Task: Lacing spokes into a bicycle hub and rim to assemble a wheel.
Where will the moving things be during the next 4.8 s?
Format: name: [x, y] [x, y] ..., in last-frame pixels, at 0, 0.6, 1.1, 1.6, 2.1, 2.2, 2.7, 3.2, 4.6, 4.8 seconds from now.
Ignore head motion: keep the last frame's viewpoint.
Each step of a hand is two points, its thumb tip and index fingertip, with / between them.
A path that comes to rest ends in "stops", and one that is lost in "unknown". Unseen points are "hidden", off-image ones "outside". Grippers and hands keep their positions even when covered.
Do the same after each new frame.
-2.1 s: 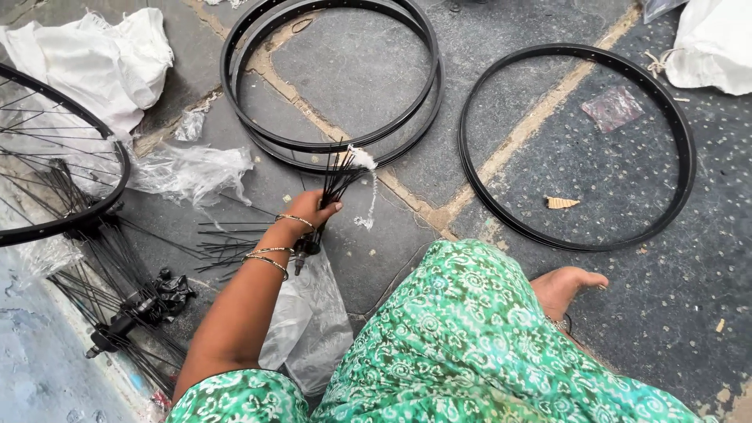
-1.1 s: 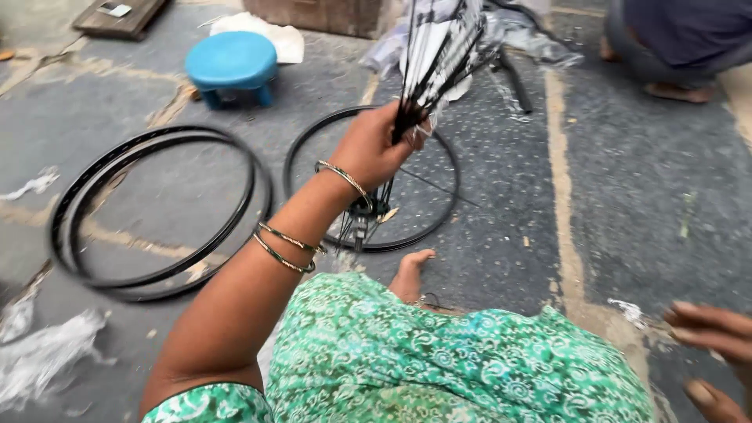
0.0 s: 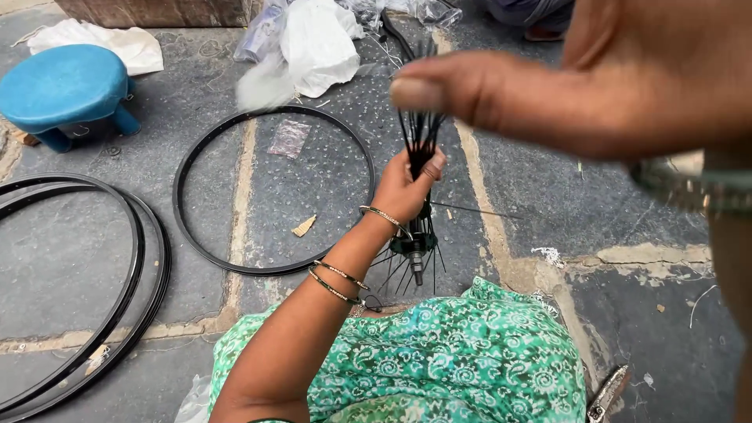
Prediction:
black bicycle hub with spokes: [415, 235] [430, 232] [459, 214] [461, 215] [486, 221] [495, 218] [511, 225] [505, 224] [405, 238] [403, 243]
white string: hidden [364, 217] [383, 227] [422, 74] [307, 277] [307, 277] [338, 260] [293, 251] hidden hidden
left hand: [449, 166]/[446, 163] [444, 152]/[425, 130] [480, 177]/[416, 143] [470, 94]/[415, 29] [276, 120]/[281, 119] [259, 164]/[261, 162] [332, 268]/[335, 262] [306, 261]/[313, 254] [401, 227]/[395, 180] [399, 222]/[395, 183]
right hand: [517, 104]/[505, 55] [433, 238]/[442, 182] [443, 208]/[474, 178] [452, 205]/[465, 184] [485, 205]/[494, 187] [500, 195]/[515, 177] [546, 202]/[564, 190] [533, 197]/[561, 190] [385, 249]/[401, 203] [391, 259]/[399, 221]

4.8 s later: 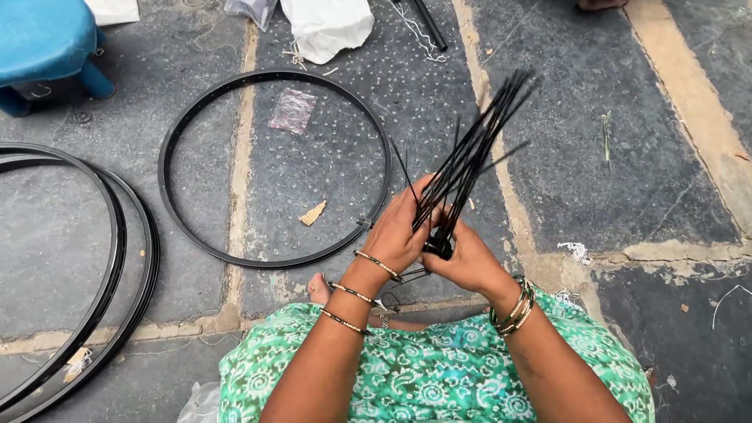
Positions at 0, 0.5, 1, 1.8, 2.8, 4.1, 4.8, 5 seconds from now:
black bicycle hub with spokes: [432, 239] [427, 237] [401, 241] [392, 216] [367, 204] [372, 217] stops
left hand: [431, 216]/[428, 172] [430, 196]/[423, 162] [403, 181]/[399, 183] [379, 159]/[375, 161] [342, 145]/[353, 148] [367, 173]/[370, 175] [372, 172]/[364, 164] [368, 167]/[357, 162]
right hand: [417, 255]/[424, 212] [450, 179]/[460, 152] [439, 127]/[501, 72] [392, 341]/[381, 326] [472, 213]/[458, 205] [415, 176]/[394, 166] [394, 162]/[364, 140] [400, 157]/[375, 147]

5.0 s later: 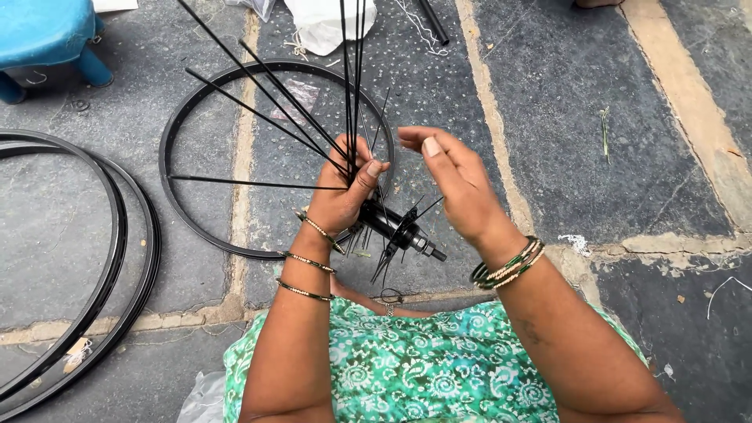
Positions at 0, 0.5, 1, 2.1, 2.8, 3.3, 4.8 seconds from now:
black bicycle hub with spokes: [383, 220] [379, 213] [370, 221] [361, 209] [362, 214] [361, 212] [378, 213]
left hand: [380, 164]/[369, 158] [375, 161]/[371, 152] [360, 170]/[370, 172] [334, 162]/[344, 163] [357, 171]/[364, 171] [362, 172]/[366, 171] [381, 163]/[390, 158]
right hand: [419, 153]/[390, 143] [403, 195]/[383, 185] [399, 205]/[377, 194] [419, 210]/[421, 199] [397, 211]/[400, 204] [393, 209]/[395, 200] [380, 196]/[383, 169]

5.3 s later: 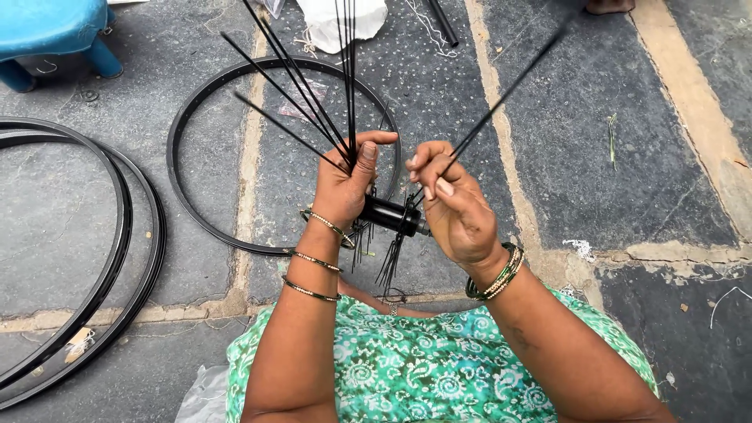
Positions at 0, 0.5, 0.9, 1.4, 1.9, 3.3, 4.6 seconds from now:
black bicycle hub with spokes: [388, 215] [393, 226] [412, 238] [457, 226] [523, 207] [533, 194] [516, 199]
black bicycle rim: [284, 156] [284, 156] [284, 156] [284, 156] [284, 156] [270, 156] [424, 77]
left hand: [376, 144]/[393, 140] [383, 147]/[403, 152] [415, 160]/[432, 165] [486, 166]/[465, 122] [506, 146]/[470, 100] [349, 233]/[343, 215] [419, 196]/[414, 190]
right hand: [436, 186]/[423, 194] [462, 149]/[441, 159] [465, 190]/[449, 211] [528, 183]/[508, 199] [583, 161]/[565, 176] [622, 156]/[602, 166] [591, 166]/[572, 177]

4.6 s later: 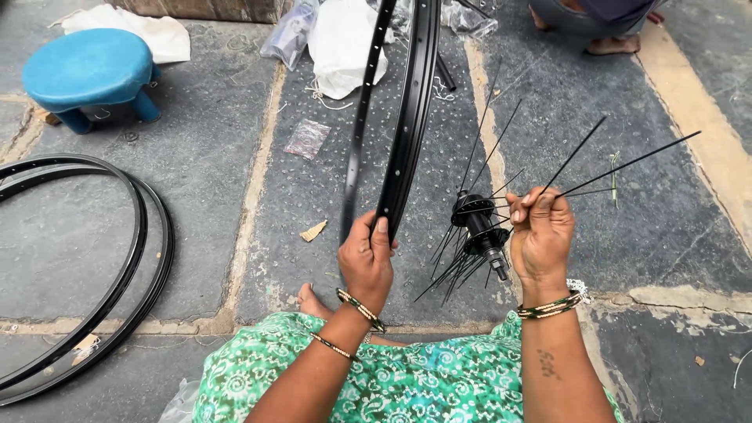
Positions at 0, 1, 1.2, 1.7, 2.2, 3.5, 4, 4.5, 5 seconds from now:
black bicycle hub with spokes: [479, 226] [459, 271] [457, 276] [456, 277] [453, 279] [440, 275] [433, 275] [426, 272] [422, 277]
black bicycle rim: [394, 118] [400, 173] [407, 176] [369, 177] [406, 169] [407, 180] [412, 189] [408, 190] [405, 192]
left hand: [381, 220]/[381, 215] [406, 220]/[428, 212] [415, 203]/[432, 201] [377, 215]/[393, 194] [394, 255]/[406, 239] [377, 304]/[386, 287] [378, 322]/[395, 316] [375, 324]/[392, 321] [365, 317]/[384, 314]
right hand: [547, 195]/[532, 205] [533, 243]/[517, 252] [533, 244]/[516, 252] [525, 249]/[508, 257] [521, 248]/[505, 255] [502, 247]/[485, 256] [474, 236]/[458, 243] [456, 224]/[443, 229] [443, 223]/[432, 232]

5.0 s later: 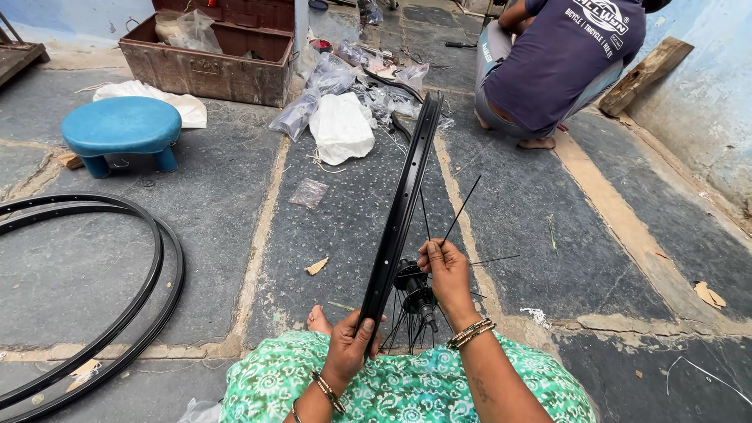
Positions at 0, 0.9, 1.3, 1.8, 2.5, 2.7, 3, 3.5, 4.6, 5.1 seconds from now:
black bicycle hub with spokes: [415, 288] [412, 293] [411, 291] [408, 291] [409, 282] [410, 279] [400, 269] [418, 270] stops
black bicycle rim: [399, 223] [396, 220] [398, 219] [407, 227] [408, 230] [410, 231] [417, 239] [410, 233] [402, 227] [395, 228]
left hand: [370, 321]/[384, 321] [364, 318]/[378, 317] [366, 321]/[380, 321] [369, 324]/[383, 326] [363, 329]/[376, 340] [362, 333]/[375, 344] [363, 344]/[376, 357] [410, 270]/[407, 262] [423, 259]/[426, 254] [421, 254]/[423, 255]
right hand: [430, 244]/[421, 253] [420, 252]/[413, 261] [422, 252]/[414, 260] [427, 232]/[412, 242] [423, 224]/[420, 245] [422, 225]/[415, 242] [421, 221]/[411, 229] [418, 223]/[409, 232] [571, 317]/[563, 308] [546, 396]/[553, 378]

